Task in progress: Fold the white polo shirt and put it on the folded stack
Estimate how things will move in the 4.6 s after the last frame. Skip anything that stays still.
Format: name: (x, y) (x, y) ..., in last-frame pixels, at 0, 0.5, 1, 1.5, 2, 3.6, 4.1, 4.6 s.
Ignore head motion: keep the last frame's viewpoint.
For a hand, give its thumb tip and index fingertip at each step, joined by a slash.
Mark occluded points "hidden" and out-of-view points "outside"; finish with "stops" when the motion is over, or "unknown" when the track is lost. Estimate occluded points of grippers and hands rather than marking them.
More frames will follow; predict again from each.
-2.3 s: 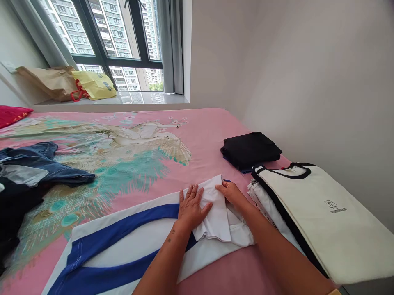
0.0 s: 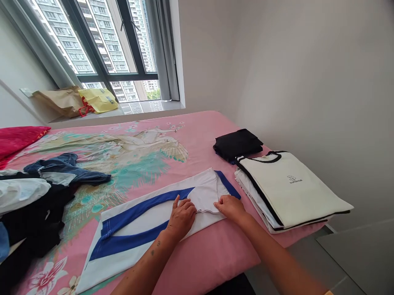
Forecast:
white polo shirt with blue collar: (159, 220) (160, 219) (165, 220) (177, 220) (172, 223) (196, 199) (202, 199) (201, 199)
left hand: (194, 209)/(198, 212) (191, 202)/(198, 198) (199, 211)/(195, 196) (103, 258)/(102, 243) (73, 294)/(83, 267) (219, 189)/(209, 179) (209, 181)/(205, 174) (216, 185)/(213, 176)
right hand: (216, 201)/(221, 207) (216, 187)/(213, 188) (202, 202)/(208, 187) (191, 207)/(194, 195) (105, 253)/(104, 240) unknown

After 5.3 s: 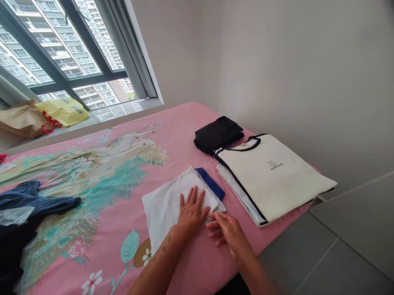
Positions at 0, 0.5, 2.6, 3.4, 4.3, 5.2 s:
white polo shirt with blue collar: (180, 206) (181, 207) (171, 222) (128, 237) (90, 262) (128, 234)
left hand: (208, 207)/(204, 190) (178, 248)/(186, 219) (158, 252)/(158, 253) (106, 283)/(112, 273) outside/(29, 280) (102, 282)/(105, 275)
right hand: (215, 211)/(211, 215) (231, 224)/(230, 217) (150, 208)/(147, 204) (166, 234)/(159, 237) (132, 217)/(138, 211) (169, 229)/(165, 228)

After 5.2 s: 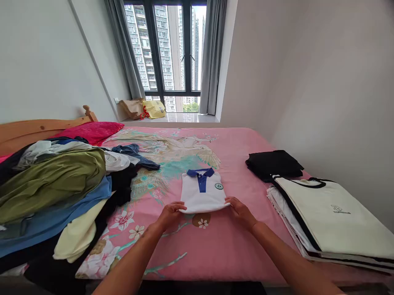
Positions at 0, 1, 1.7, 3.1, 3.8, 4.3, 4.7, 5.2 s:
white polo shirt with blue collar: (203, 193) (206, 242) (206, 238) (210, 235) (209, 234) (205, 236) stops
left hand: (186, 210)/(186, 208) (193, 258)/(193, 236) (193, 260)/(192, 236) (197, 212)/(195, 205) (195, 213)/(196, 206) (196, 216)/(201, 214) (200, 217)/(202, 216) (201, 215)/(204, 212)
right hand: (229, 205)/(224, 204) (195, 206)/(192, 204) (180, 191)/(180, 188) (222, 196)/(220, 191) (228, 201)/(228, 202) (202, 217)/(206, 211) (208, 217)/(208, 219) (206, 214)/(208, 217)

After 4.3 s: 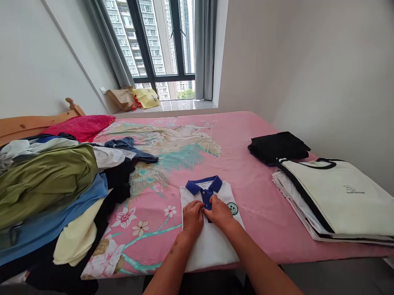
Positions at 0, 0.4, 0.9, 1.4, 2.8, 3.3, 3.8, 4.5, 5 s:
right hand: (206, 208)/(211, 202) (213, 208)/(214, 210) (211, 205)/(213, 208) (217, 208)/(214, 208) (212, 209)/(211, 209) stops

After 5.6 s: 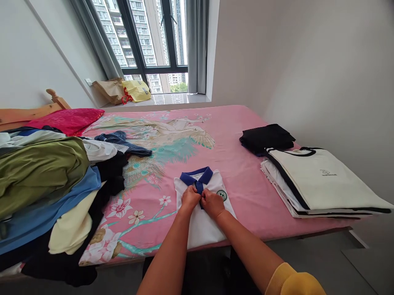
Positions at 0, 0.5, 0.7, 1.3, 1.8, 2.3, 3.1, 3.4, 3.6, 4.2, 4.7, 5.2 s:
left hand: (198, 197)/(196, 193) (198, 198)/(197, 194) (198, 198)/(197, 195) (198, 198)/(197, 194) (199, 198)/(197, 193) (197, 198)/(197, 194) (197, 198)/(196, 195) (196, 198)/(196, 194) (197, 197)/(197, 195) (198, 198)/(197, 198) (190, 194)/(192, 192) (194, 187)/(195, 183)
right hand: (204, 198)/(204, 196) (204, 198)/(204, 197) (204, 199)/(204, 196) (204, 197)/(203, 198) (204, 197)/(204, 197) (203, 197)/(203, 197) (203, 198)/(203, 197) (204, 197)/(204, 198) (203, 197)/(203, 199) (202, 196)/(204, 196) (197, 189)/(199, 186) (203, 184)/(202, 184)

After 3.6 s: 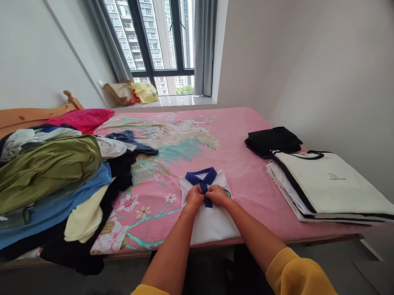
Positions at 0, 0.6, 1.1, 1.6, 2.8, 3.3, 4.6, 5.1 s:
left hand: (202, 196)/(201, 193) (202, 196)/(201, 196) (195, 192)/(197, 191) (199, 185)/(200, 182) (200, 184)/(201, 184) (200, 183)/(198, 182) stops
right hand: (207, 195)/(208, 198) (206, 194)/(209, 195) (201, 188)/(204, 185) (207, 183)/(206, 183) (206, 182)/(204, 184) stops

